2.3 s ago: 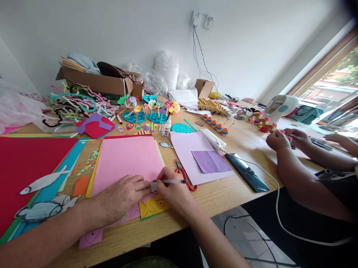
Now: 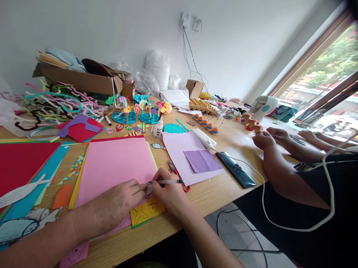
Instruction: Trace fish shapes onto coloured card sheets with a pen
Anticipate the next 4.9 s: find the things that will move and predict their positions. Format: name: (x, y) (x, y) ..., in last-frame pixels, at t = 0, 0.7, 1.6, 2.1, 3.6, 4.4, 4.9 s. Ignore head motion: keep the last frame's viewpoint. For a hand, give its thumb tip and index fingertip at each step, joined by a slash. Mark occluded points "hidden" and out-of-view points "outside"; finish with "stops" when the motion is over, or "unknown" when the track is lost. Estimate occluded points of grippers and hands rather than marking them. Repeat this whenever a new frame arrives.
clear pen with black ends: (166, 182) (167, 184) (167, 185) (168, 183) (171, 180) (174, 178) (175, 178)
left hand: (136, 199)/(150, 201) (135, 200)/(148, 203) (135, 198)/(148, 203) (136, 196)/(148, 203) (137, 199)/(152, 199) (141, 198)/(156, 200) (147, 194)/(158, 196)
right hand: (156, 184)/(156, 184) (157, 186)/(155, 187) (156, 186)/(154, 187) (158, 185)/(157, 186) (160, 184)/(159, 185) (163, 183)/(161, 183) (165, 182)/(163, 182)

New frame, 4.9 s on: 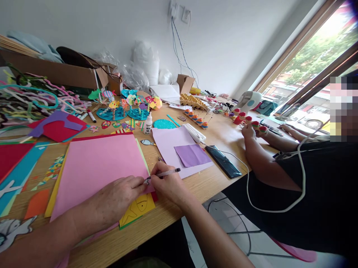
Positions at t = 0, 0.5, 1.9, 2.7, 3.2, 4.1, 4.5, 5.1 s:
clear pen with black ends: (164, 174) (165, 174) (166, 182) (166, 182) (168, 185) stops
left hand: (137, 192)/(148, 193) (137, 191)/(146, 194) (140, 192)/(147, 194) (142, 190)/(148, 194) (146, 188)/(148, 194) (139, 189)/(146, 195) stops
right hand: (154, 179)/(152, 179) (156, 179)/(155, 179) (156, 184)/(154, 185) (156, 184)/(154, 185) (159, 187)/(158, 188) (156, 187)/(155, 188) stops

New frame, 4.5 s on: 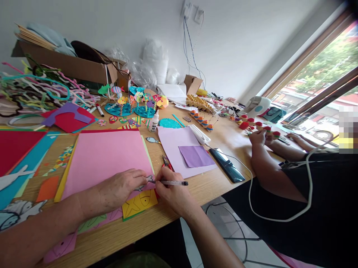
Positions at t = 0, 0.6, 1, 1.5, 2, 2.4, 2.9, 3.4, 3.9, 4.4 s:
clear pen with black ends: (171, 183) (173, 182) (169, 181) (170, 182) (169, 186) (168, 188) (162, 207) (157, 214) (161, 200) (164, 200)
right hand: (159, 183)/(158, 185) (160, 183)/(159, 184) (157, 182)/(155, 183) (158, 183)/(156, 184) (157, 187)/(154, 188) (157, 188)/(153, 189) (152, 194)/(148, 195) (148, 199)/(144, 201) (149, 196)/(146, 197) (152, 198)/(149, 199)

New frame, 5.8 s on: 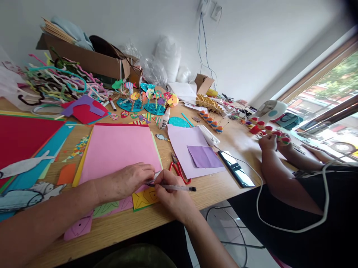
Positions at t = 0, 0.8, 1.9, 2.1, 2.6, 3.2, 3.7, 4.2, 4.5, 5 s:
clear pen with black ends: (174, 188) (176, 185) (177, 183) (173, 184) (171, 185) (164, 184) (167, 183) (176, 173) (170, 177) (167, 179)
small white paper fish template: (154, 177) (154, 177) (154, 177) (154, 177) (154, 177) (154, 177) (154, 177) (151, 180) stops
right hand: (159, 188)/(157, 188) (162, 187)/(160, 188) (162, 184)/(160, 186) (160, 186)/(157, 187) (157, 187)/(155, 187) (151, 185)/(149, 186) (154, 184)/(152, 185) (162, 167)/(161, 167) (159, 170)/(155, 170) (157, 171)/(152, 170)

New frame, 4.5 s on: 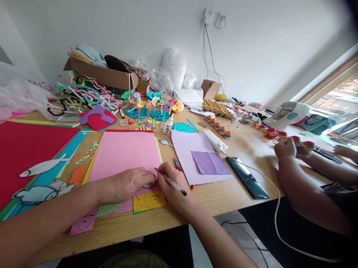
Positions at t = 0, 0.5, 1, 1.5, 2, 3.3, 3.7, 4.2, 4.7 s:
clear pen with black ends: (171, 182) (167, 183) (168, 182) (168, 182) (166, 176) (155, 171) (156, 170) (156, 170) (157, 168)
left hand: (148, 183)/(157, 191) (131, 228)/(153, 216) (146, 201)/(160, 189) (145, 201)/(158, 189) (141, 201)/(156, 187) (138, 206)/(155, 189) (138, 204)/(155, 189) stops
right hand: (160, 175)/(156, 174) (158, 175)/(154, 174) (157, 175)/(153, 175) (157, 175)/(153, 175) (153, 178)/(150, 178) (147, 183)/(145, 183) (147, 181)/(144, 182) (145, 180)/(143, 180) (148, 179)/(146, 177)

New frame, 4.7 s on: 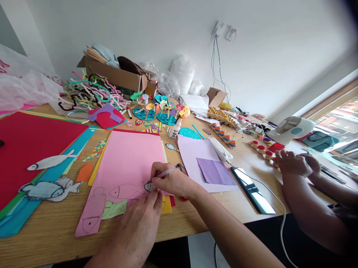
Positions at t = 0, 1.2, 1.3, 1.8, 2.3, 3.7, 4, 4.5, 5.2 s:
clear pen with black ends: (165, 173) (172, 172) (172, 172) (181, 190) (179, 191) (193, 199) (178, 204) (186, 198) (172, 207)
left hand: (143, 206)/(160, 192) (140, 208)/(159, 192) (140, 209)/(159, 192) (146, 205)/(160, 191) (153, 188)/(157, 183) (108, 169)/(122, 176) (122, 172)/(136, 180) (126, 176)/(140, 184) (125, 181)/(139, 188)
right hand: (155, 183)/(154, 182) (163, 181)/(161, 181) (162, 181)/(161, 181) (173, 182)/(166, 177) (174, 181)/(169, 177) (176, 188)/(174, 187) (164, 194)/(162, 198) (169, 189)/(169, 190) (162, 199)/(155, 194)

